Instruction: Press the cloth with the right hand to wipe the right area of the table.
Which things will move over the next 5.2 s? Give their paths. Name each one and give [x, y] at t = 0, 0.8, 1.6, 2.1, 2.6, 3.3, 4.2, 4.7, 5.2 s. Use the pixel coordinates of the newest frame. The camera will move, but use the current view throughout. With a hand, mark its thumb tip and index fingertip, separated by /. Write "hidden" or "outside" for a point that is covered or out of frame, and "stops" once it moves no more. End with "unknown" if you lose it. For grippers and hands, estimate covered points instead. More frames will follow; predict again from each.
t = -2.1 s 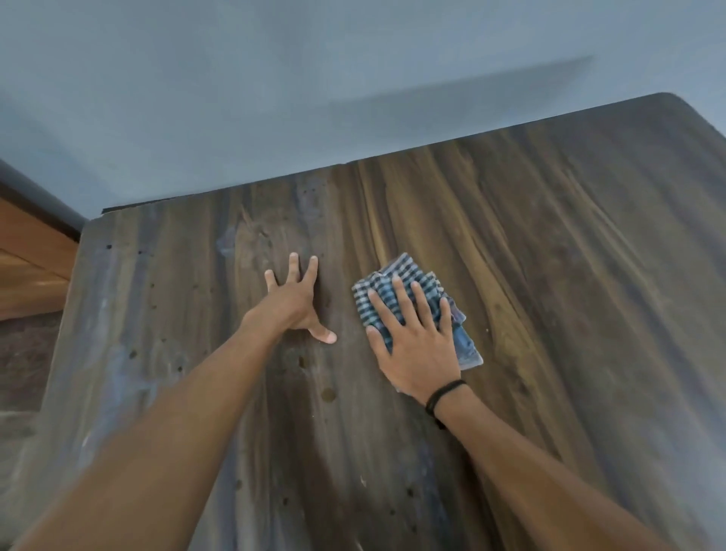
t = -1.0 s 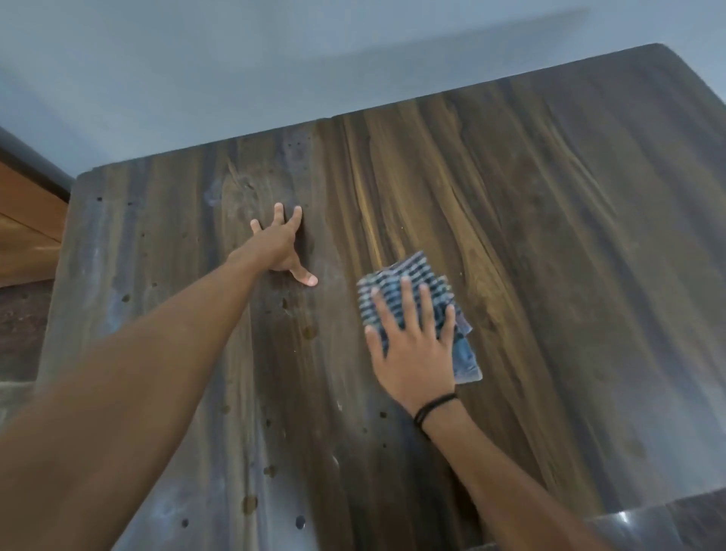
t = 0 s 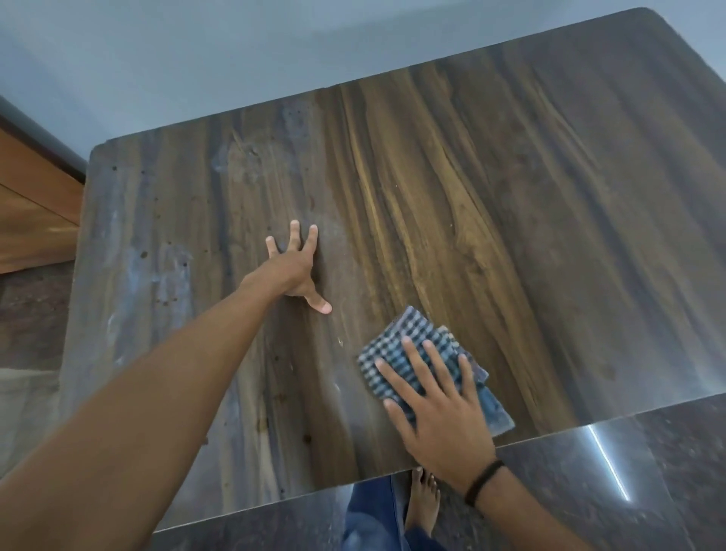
blue checkered cloth: [434, 375] [442, 365] [400, 321] [385, 257] [391, 237] [353, 178] [337, 130] [312, 130] [324, 116]
left hand: [329, 315]/[312, 228] [329, 315]/[310, 227] [309, 288]/[289, 208] [307, 289]/[287, 207] [306, 290]/[287, 208] [275, 215]/[248, 152] [271, 209]/[249, 147] stops
right hand: [392, 399]/[389, 357] [395, 375]/[402, 335] [359, 343]/[357, 307] [342, 265]/[352, 234] [353, 241]/[356, 211] [314, 182]/[322, 156] [304, 132]/[312, 110] [278, 135]/[285, 112] [288, 116]/[297, 96]

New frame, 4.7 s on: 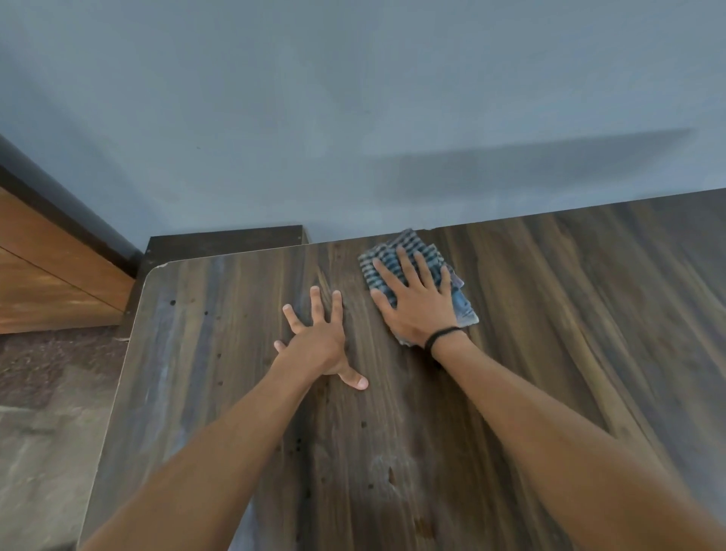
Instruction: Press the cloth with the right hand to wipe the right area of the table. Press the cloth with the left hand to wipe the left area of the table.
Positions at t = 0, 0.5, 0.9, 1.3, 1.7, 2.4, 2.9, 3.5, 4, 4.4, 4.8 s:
blue checkered cloth: [416, 285] [429, 267] [414, 293] [416, 294] [390, 283] [370, 317] [360, 322] [381, 275] [394, 307] [337, 277] [342, 274]
left hand: [363, 389]/[337, 295] [364, 388]/[337, 294] [368, 378]/[333, 289] [458, 291]/[422, 247] [423, 271]/[393, 239] [403, 318]/[392, 272] [393, 331]/[385, 278] [420, 274]/[398, 232] [429, 309]/[413, 265] [368, 265]/[349, 237] [372, 259]/[350, 231]
right hand: [376, 288]/[383, 256] [388, 263]/[396, 237] [437, 275]/[439, 252] [482, 289]/[482, 262] [480, 289]/[482, 262] [473, 292]/[473, 264] [473, 295]/[470, 266] [464, 316]/[464, 262] stops

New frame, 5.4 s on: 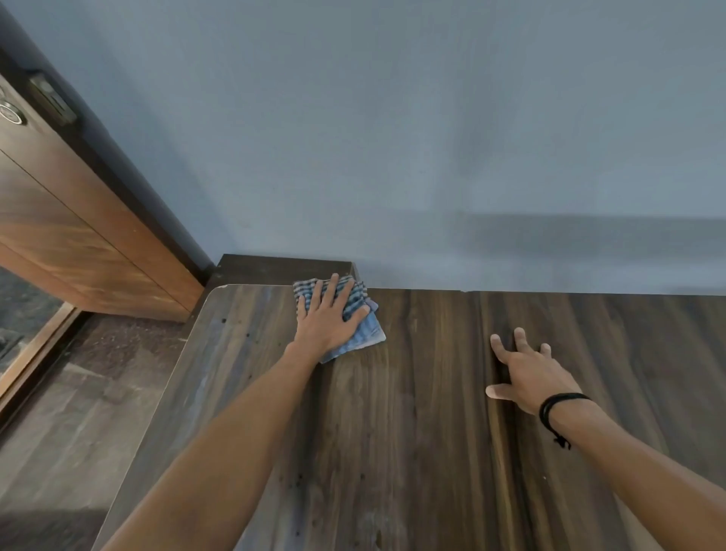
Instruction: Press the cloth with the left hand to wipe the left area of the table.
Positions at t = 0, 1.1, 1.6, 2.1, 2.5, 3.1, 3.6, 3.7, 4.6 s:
blue checkered cloth: [338, 318] [393, 390] [403, 467] [408, 446] [424, 519] [419, 522] outside outside outside
left hand: [364, 306]/[349, 280] [432, 391]/[415, 345] [436, 480]/[431, 419] [449, 462]/[439, 402] [469, 539]/[459, 464] [464, 543]/[453, 466] outside outside outside/[448, 548]
right hand: [488, 387]/[494, 332] [490, 414]/[492, 364] [488, 430]/[487, 374] [492, 434]/[489, 377] [494, 445]/[489, 393] [520, 521]/[493, 422] [522, 525]/[494, 424] [522, 523]/[495, 422] outside/[511, 485]

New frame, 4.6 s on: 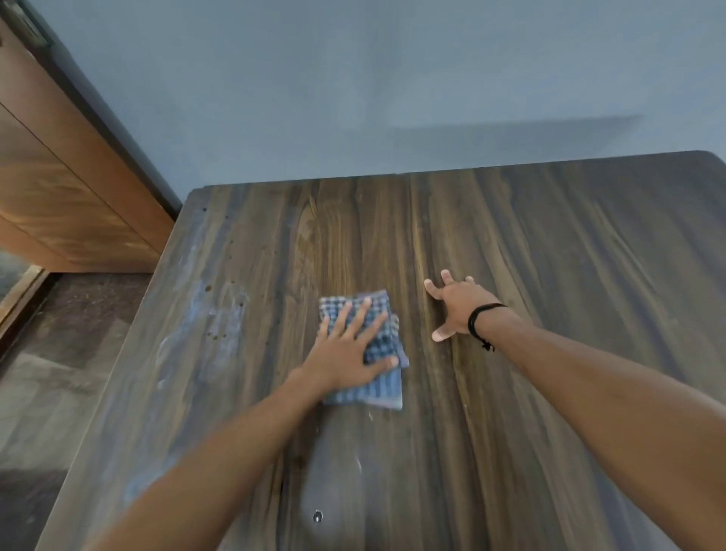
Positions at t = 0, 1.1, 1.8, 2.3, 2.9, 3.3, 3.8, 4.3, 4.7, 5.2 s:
blue checkered cloth: [362, 349] [375, 409] [359, 427] [403, 499] [366, 461] [373, 499] [333, 414] [316, 378] [327, 410] [329, 483]
left hand: [393, 360]/[382, 310] [412, 421]/[399, 363] [397, 441]/[378, 381] [448, 526]/[437, 446] [408, 481]/[394, 413] [409, 520]/[408, 447] [364, 428]/[358, 373] [349, 390]/[344, 341] [360, 427]/[361, 371] [352, 522]/[355, 465]
right hand: [435, 340]/[426, 278] [432, 339]/[430, 283] [433, 335]/[434, 289] [453, 384]/[433, 315] [453, 385]/[433, 316] [452, 382]/[432, 316] [451, 385]/[433, 316] [452, 384]/[433, 316] [419, 364]/[409, 298] [407, 355]/[394, 287]

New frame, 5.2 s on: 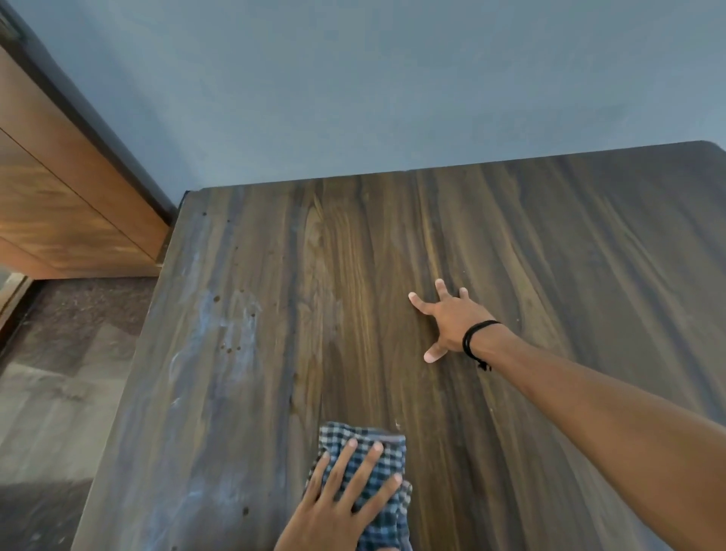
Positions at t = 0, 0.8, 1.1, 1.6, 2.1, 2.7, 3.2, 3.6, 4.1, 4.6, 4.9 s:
blue checkered cloth: [360, 494] [332, 384] [320, 295] [326, 303] [314, 276] [312, 242] [319, 209] [323, 209] [311, 292] [311, 361] [303, 417]
left hand: [387, 533]/[384, 474] [366, 404]/[363, 352] [348, 299]/[339, 261] [352, 308]/[346, 268] [342, 279]/[329, 245] [339, 241]/[325, 213] [343, 208]/[331, 184] [347, 208]/[338, 183] [337, 301]/[331, 266] [341, 371]/[330, 326] [334, 424]/[320, 370]
right hand: [430, 360]/[411, 291] [431, 360]/[411, 291] [430, 358]/[410, 290] [407, 320]/[392, 263] [390, 301]/[371, 243] [390, 302]/[373, 246] [391, 300]/[371, 246] [389, 302]/[370, 246] [389, 304]/[372, 246] [376, 319]/[371, 264] [374, 387]/[367, 311]

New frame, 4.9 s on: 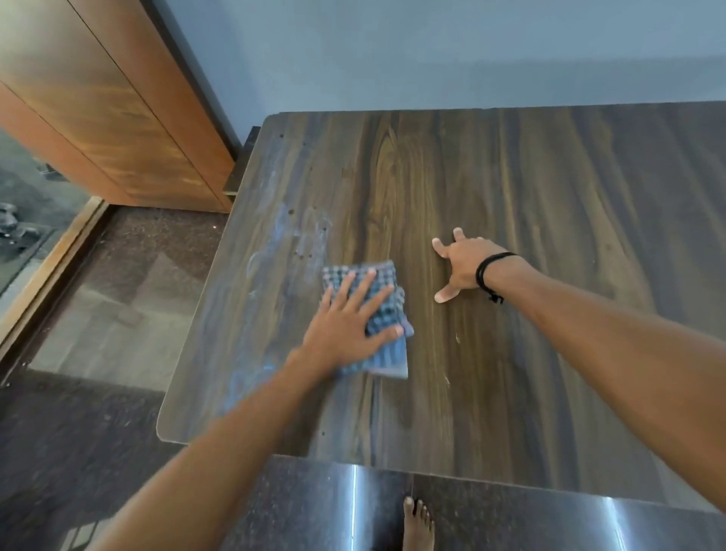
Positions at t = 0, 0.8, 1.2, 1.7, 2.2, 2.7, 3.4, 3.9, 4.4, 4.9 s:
blue checkered cloth: [366, 319] [423, 429] [373, 395] [362, 361] [354, 311] [367, 252] [353, 189] [360, 156] [361, 131] [349, 144]
left hand: [396, 328]/[385, 281] [461, 464]/[454, 399] [407, 409]/[404, 353] [394, 377]/[388, 325] [386, 317]/[377, 274] [396, 257]/[389, 220] [379, 188]/[367, 161] [384, 153]/[376, 129] [385, 128]/[378, 105] [370, 148]/[367, 121]
right hand: [435, 303]/[434, 235] [437, 294]/[442, 253] [438, 292]/[443, 251] [439, 295]/[442, 253] [439, 295]/[441, 251] [437, 297]/[442, 253] [427, 237]/[433, 185] stops

